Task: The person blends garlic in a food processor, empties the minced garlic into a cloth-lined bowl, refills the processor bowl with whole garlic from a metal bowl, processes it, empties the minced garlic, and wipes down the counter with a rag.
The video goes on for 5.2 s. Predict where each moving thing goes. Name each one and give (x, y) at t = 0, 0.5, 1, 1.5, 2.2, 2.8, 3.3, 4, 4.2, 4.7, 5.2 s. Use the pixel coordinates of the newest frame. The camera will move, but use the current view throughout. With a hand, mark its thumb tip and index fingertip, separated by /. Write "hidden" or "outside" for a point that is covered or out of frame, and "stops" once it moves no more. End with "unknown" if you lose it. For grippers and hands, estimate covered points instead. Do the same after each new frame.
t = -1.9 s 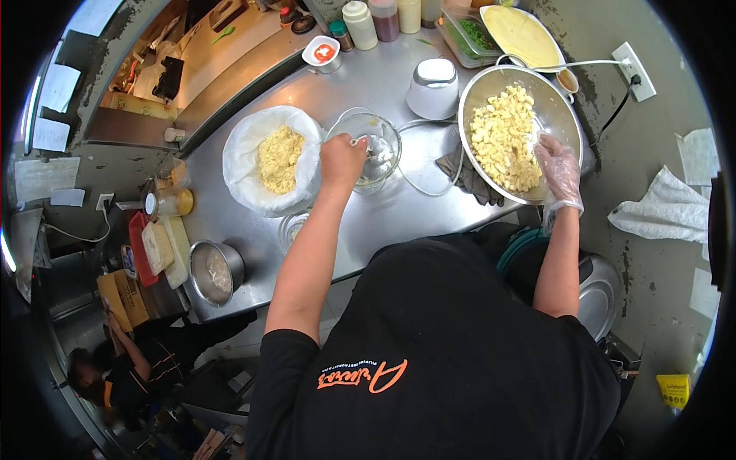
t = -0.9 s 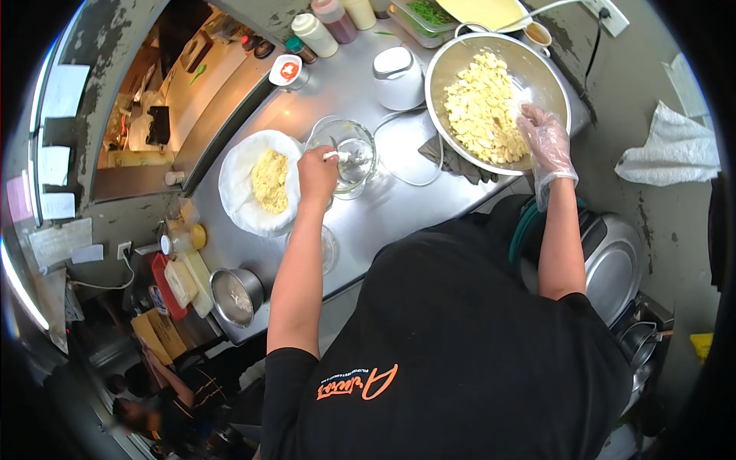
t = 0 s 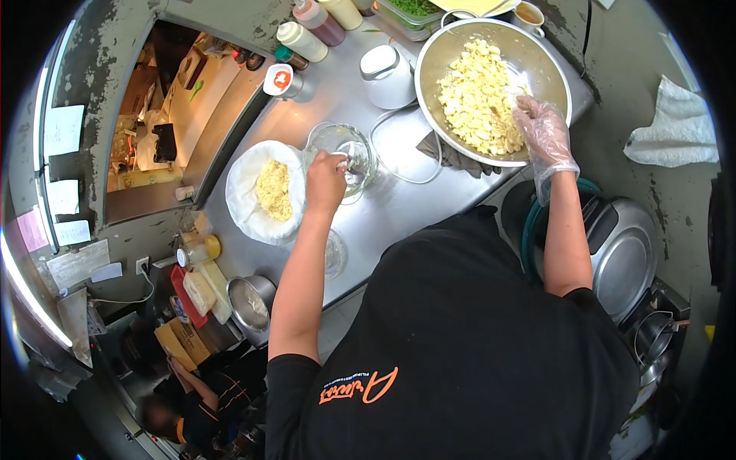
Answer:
white food processor blade shaft: (346, 162) (346, 164) (336, 161) (332, 162) (351, 161) (342, 163) (329, 185) stops
handful of garlic cloves: hidden hidden hidden hidden hidden (477, 115) (520, 100) (326, 160) (332, 162) stops
left hand: (342, 167)/(344, 158) (339, 168)/(341, 158) (326, 163)/(326, 154) (320, 165)/(320, 158) (343, 166)/(343, 157) (343, 169)/(340, 152) (351, 180)/(327, 165) (353, 187)/(326, 171) (353, 186)/(327, 171) (368, 180)/(330, 169) (361, 180)/(334, 161)
right hand: (519, 113)/(522, 101) (520, 113)/(523, 102) (520, 115)/(523, 102) (519, 115)/(522, 103) (517, 115)/(520, 103) (471, 134)/(468, 97) (505, 93)/(502, 81) (330, 158)/(315, 158) (330, 141)/(318, 133) (476, 110)/(466, 76) (524, 75)/(521, 74)

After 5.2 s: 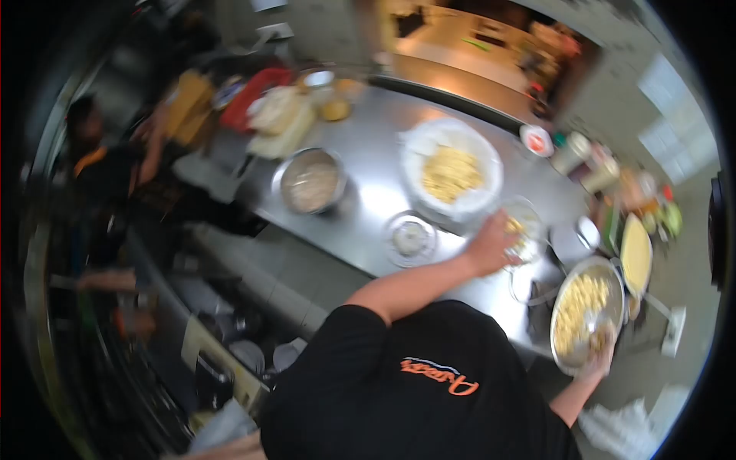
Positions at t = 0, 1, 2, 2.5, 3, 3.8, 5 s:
left hand: (517, 262)/(519, 232) (516, 270)/(523, 237) (518, 275)/(517, 245) (520, 280)/(517, 250) (505, 283)/(521, 251) (507, 259)/(520, 244) (508, 270)/(520, 253)
right hand: (608, 327)/(606, 325) (569, 254)/(567, 245) (600, 329)/(601, 323) (523, 251)/(524, 233) (560, 333)/(580, 323) (578, 325)/(584, 318) (566, 307)/(580, 300)

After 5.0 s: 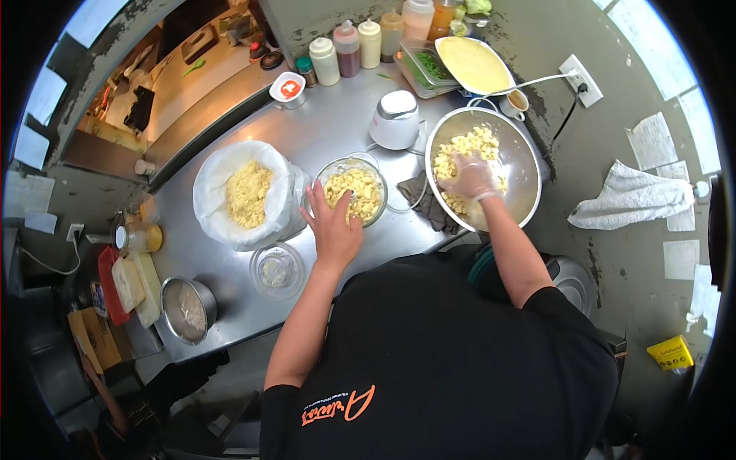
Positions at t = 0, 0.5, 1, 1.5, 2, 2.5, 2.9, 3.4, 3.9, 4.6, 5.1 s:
clear round processor lid: (276, 270) (276, 270) (276, 270) (276, 270) (275, 274) (253, 252) (278, 200) (331, 177) (348, 189) (357, 193) hidden
white food processor motor head: (394, 120) (394, 120) (394, 120) (394, 120) (394, 120) (394, 120) (394, 120) (394, 120) (394, 120) (395, 105) (347, 186)
left hand: (352, 218)/(347, 194) (291, 260)/(280, 243) (252, 302)/(245, 301) (264, 296)/(264, 294) (265, 299)/(261, 301) (236, 290)/(235, 271) (268, 234)/(253, 208) (336, 221)/(335, 192) (358, 223)/(363, 205) (373, 90)/(375, 103) (316, 187)/(316, 182)
right hand: (452, 172)/(460, 153) (471, 166)/(471, 152) (348, 171)/(331, 170) (356, 212)/(351, 214) (364, 197)/(358, 192) (471, 198)/(473, 180) (491, 180)/(490, 176) (372, 187)/(368, 180) (418, 173)/(417, 164) (412, 110)/(411, 89) (373, 198)/(359, 154)

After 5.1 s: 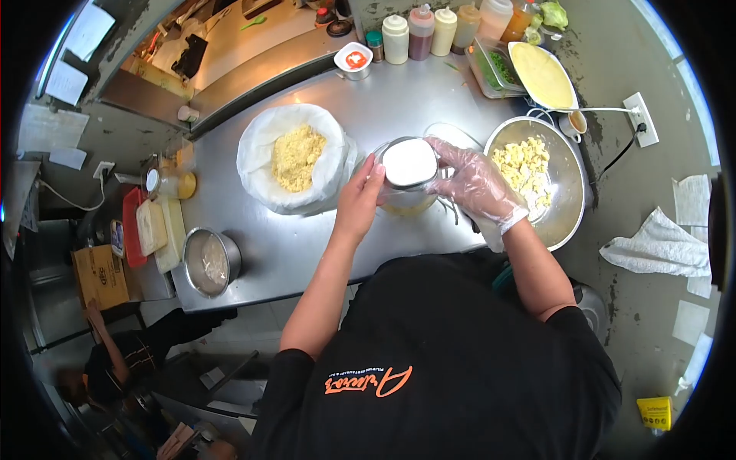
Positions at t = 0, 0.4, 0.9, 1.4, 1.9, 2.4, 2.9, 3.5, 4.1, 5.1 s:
white food processor motor head: (408, 170) (398, 171) (404, 167) (389, 185) (391, 184) (394, 182) (395, 180) hidden hidden hidden
left hand: (377, 166)/(374, 159) (395, 189)/(366, 149) (420, 198)/(378, 148) (424, 200)/(371, 157) (422, 200)/(368, 158) (425, 200)/(370, 158) (426, 201)/(371, 159) (334, 281)/(299, 273) (439, 371)/(442, 375) (409, 388)/(417, 394)
right hand: (435, 189)/(429, 142) (435, 179)/(421, 150) (392, 116)/(385, 92) (344, 147)/(337, 123) stops

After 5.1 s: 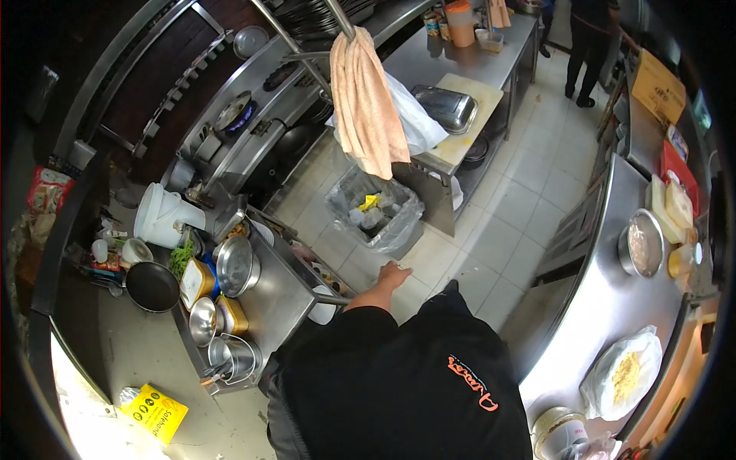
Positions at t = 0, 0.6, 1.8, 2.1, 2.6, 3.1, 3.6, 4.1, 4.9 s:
white food processor motor head: hidden hidden (572, 440) (573, 439) (575, 446) (565, 442) (576, 455) stops
left hand: (413, 272)/(396, 266) (443, 276)/(432, 269) (449, 268)/(442, 262) (448, 277)/(441, 271) (565, 400)/(556, 389) (573, 419)/(562, 413) (580, 428)/(569, 426) (580, 428)/(573, 425) (584, 427)/(576, 424)

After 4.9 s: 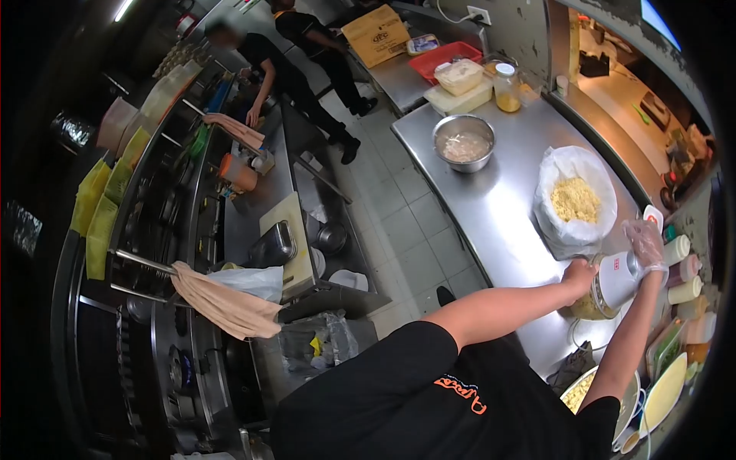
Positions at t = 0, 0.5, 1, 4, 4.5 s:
white food processor motor head: (620, 277) (619, 279) (619, 279) hidden (599, 301)
glass food processor bowl: (589, 297) (591, 298) (591, 299) hidden (574, 304)

